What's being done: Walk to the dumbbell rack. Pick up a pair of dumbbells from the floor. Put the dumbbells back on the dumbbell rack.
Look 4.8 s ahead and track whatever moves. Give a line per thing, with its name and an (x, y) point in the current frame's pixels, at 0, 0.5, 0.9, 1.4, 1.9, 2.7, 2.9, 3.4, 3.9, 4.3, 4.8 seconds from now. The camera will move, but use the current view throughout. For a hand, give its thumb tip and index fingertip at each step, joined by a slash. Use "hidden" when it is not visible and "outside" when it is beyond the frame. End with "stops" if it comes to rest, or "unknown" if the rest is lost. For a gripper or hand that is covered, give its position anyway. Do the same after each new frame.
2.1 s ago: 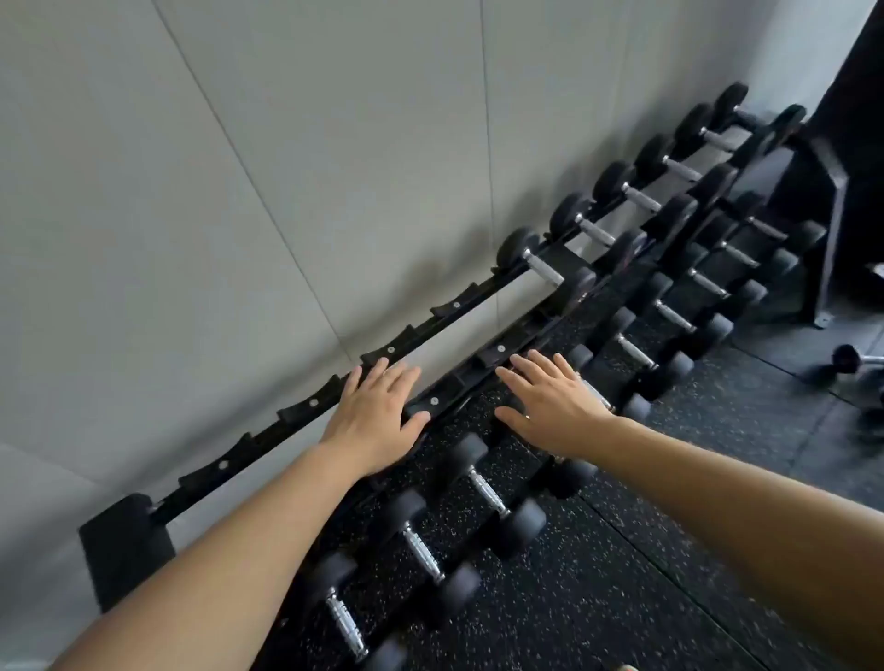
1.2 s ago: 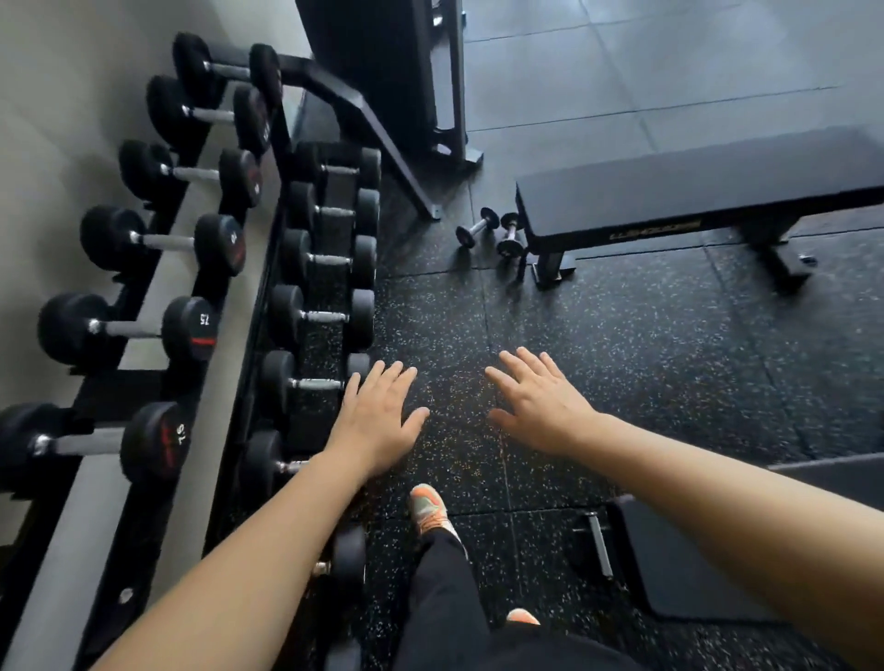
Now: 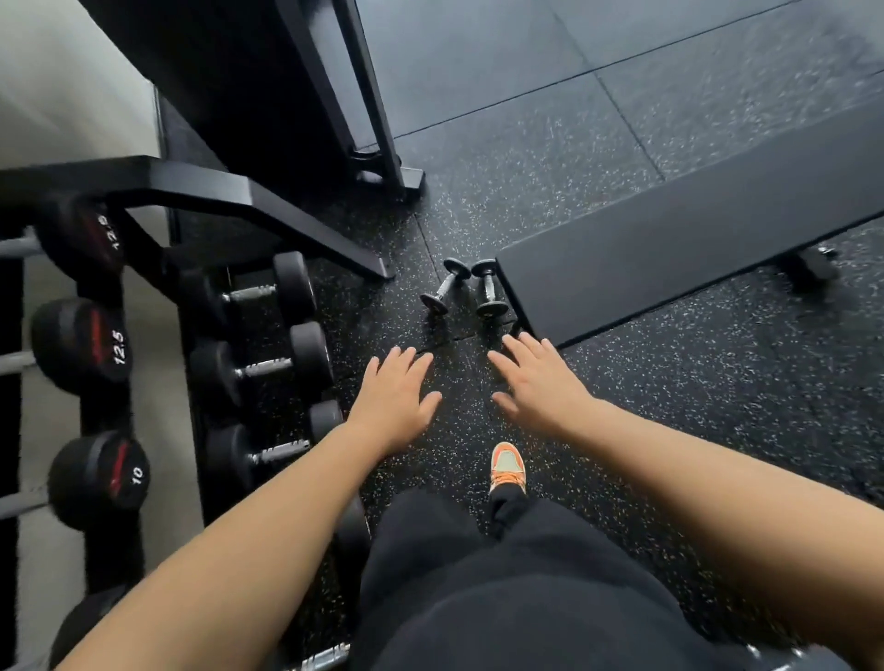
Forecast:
small thin-plated black dumbbell: (445, 286) (445, 286) (445, 286) (445, 286) (449, 284) (416, 237) (391, 197) (314, 139) (241, 301) outside outside
small thin-plated black dumbbell: (489, 288) (489, 288) (489, 288) (489, 288) (490, 289) (467, 236) (452, 190) (395, 82) (290, 163) (273, 484) outside
left hand: (437, 390)/(425, 350) (409, 279)/(410, 261) (431, 263)/(427, 252) (454, 279)/(444, 274) (455, 278)/(449, 284) (424, 227)/(419, 234) (401, 188)/(396, 194) (319, 119)/(314, 131) (205, 270)/(203, 293) outside outside
right hand: (493, 394)/(492, 348) (451, 285)/(460, 261) (458, 268)/(465, 253) (470, 283)/(490, 278) (484, 283)/(492, 289) (460, 230)/(467, 235) (445, 184)/(452, 188) (381, 82)/(389, 79) (275, 177)/(269, 163) (262, 512)/(235, 493) outside

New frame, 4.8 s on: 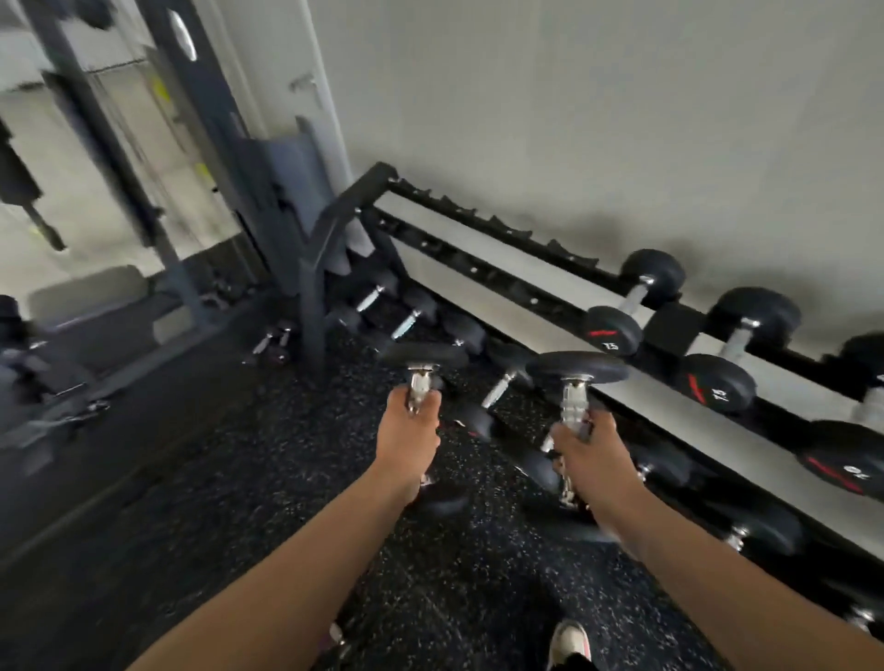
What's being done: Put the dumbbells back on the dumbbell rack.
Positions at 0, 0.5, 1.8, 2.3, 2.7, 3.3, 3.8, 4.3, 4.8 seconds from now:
small thin-plated black dumbbell: (420, 426) (327, 336) (358, 201) (389, 195) (399, 197) stops
small thin-plated black dumbbell: (573, 443) (421, 307) (406, 197) (425, 205) (427, 207) (435, 209) (442, 219) (444, 221) (440, 213)
left hand: (433, 390)/(429, 394) (328, 300)/(324, 305) (364, 178)/(363, 179) (392, 180)/(396, 174) (399, 183)/(406, 179) stops
right hand: (554, 424)/(570, 418) (404, 306)/(415, 292) (397, 195)/(412, 185) (416, 201)/(433, 197) (419, 203)/(434, 200) (428, 203)/(444, 202) (434, 212)/(452, 212) (436, 213)/(454, 213) (427, 208)/(448, 205)

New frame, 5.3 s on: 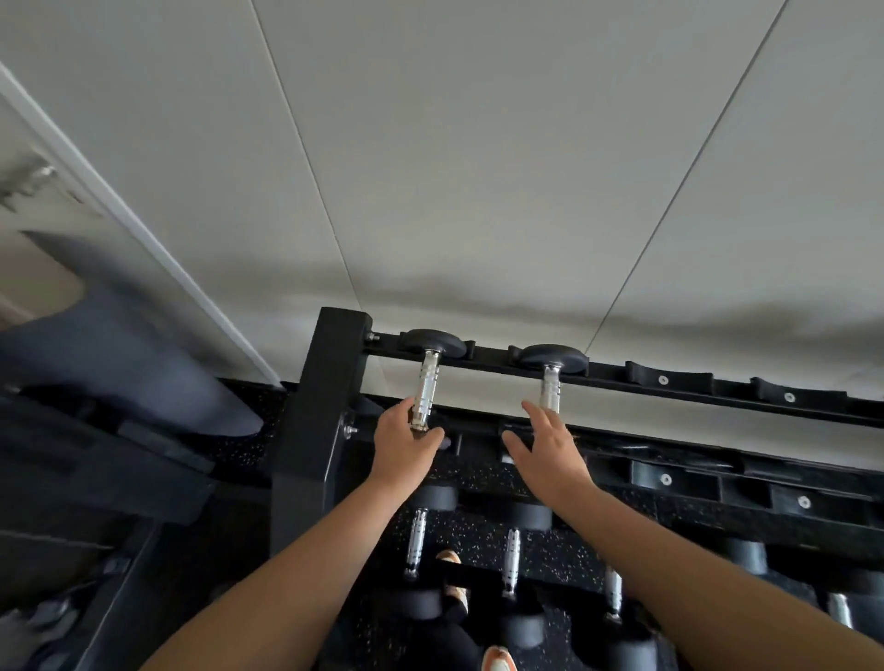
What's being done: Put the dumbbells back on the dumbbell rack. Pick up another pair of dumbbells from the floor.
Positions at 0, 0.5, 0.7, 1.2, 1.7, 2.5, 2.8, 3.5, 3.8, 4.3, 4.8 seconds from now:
thick-headed black dumbbell: (204, 655) (204, 655) (204, 655) (204, 655) (204, 655) (204, 655) (211, 657) outside outside outside outside
thick-headed black dumbbell: (238, 618) (238, 618) (238, 618) (238, 618) (238, 618) (238, 618) (240, 620) (226, 621) (168, 631) (132, 659) outside
left hand: (440, 431)/(427, 403) (302, 638)/(266, 602) outside outside outside outside/(183, 655) (216, 634)/(209, 634) (180, 652)/(172, 660) (111, 660)/(100, 670) outside (310, 651)/(298, 645)
right hand: (506, 430)/(524, 397) (391, 578)/(398, 517) outside/(323, 601) outside outside (209, 653)/(213, 630) (230, 632)/(246, 605) (216, 628)/(220, 614) (154, 645)/(160, 620) (105, 670)/(118, 638) outside/(450, 642)

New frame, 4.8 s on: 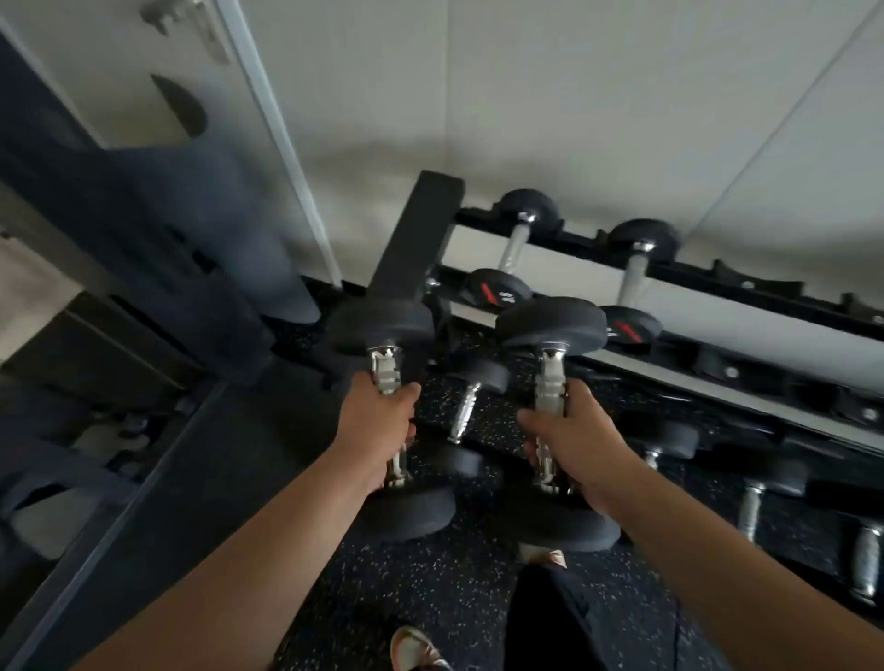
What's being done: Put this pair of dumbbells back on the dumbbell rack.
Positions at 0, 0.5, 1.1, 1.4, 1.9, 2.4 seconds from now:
thick-headed black dumbbell: (391, 419) (753, 352) (756, 332) (758, 324) stops
thick-headed black dumbbell: (550, 421) outside outside outside outside outside
left hand: (414, 385)/(402, 384) (788, 329)/(773, 323) (778, 322)/(767, 308) (777, 314)/(767, 303) (768, 312)/(745, 288) (769, 311)/(747, 285)
right hand: (520, 414)/(537, 396) outside outside outside outside outside

